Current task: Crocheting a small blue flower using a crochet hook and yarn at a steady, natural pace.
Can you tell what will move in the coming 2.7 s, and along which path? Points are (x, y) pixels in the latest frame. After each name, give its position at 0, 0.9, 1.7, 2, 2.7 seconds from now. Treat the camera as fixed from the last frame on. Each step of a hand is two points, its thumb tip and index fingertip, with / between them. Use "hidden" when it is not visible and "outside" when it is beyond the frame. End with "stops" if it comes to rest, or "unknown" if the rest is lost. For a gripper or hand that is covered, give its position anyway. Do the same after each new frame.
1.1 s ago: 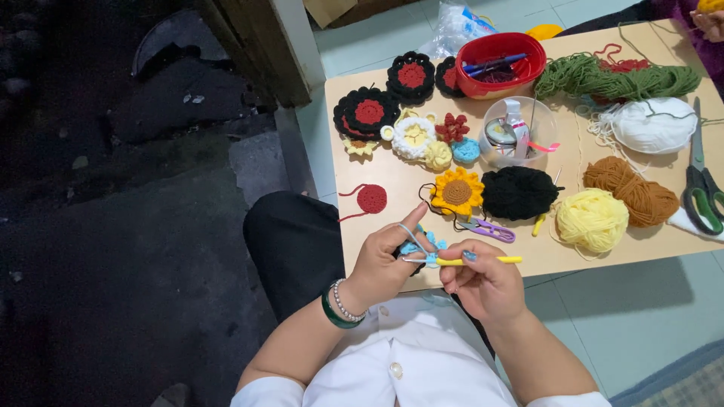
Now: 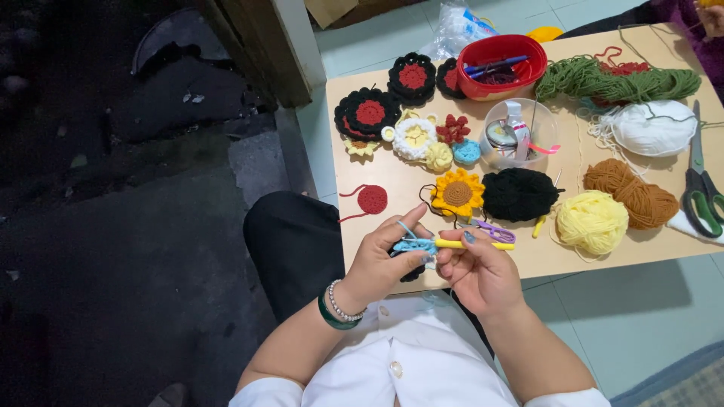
yellow-handled crochet hook: (464, 244) (472, 248) (477, 286) (485, 296) (491, 317)
blue and black crochet flower: (414, 252) (415, 252) (416, 265) (417, 272) (412, 281)
left hand: (431, 258)/(424, 208) (426, 245)/(421, 204) (423, 254)/(421, 213) (425, 263)/(425, 219) (422, 273)/(418, 276)
right hand: (464, 239)/(442, 233) (467, 244)/(448, 236) (470, 289)/(453, 276) (480, 293)/(459, 285) (481, 314)/(462, 302)

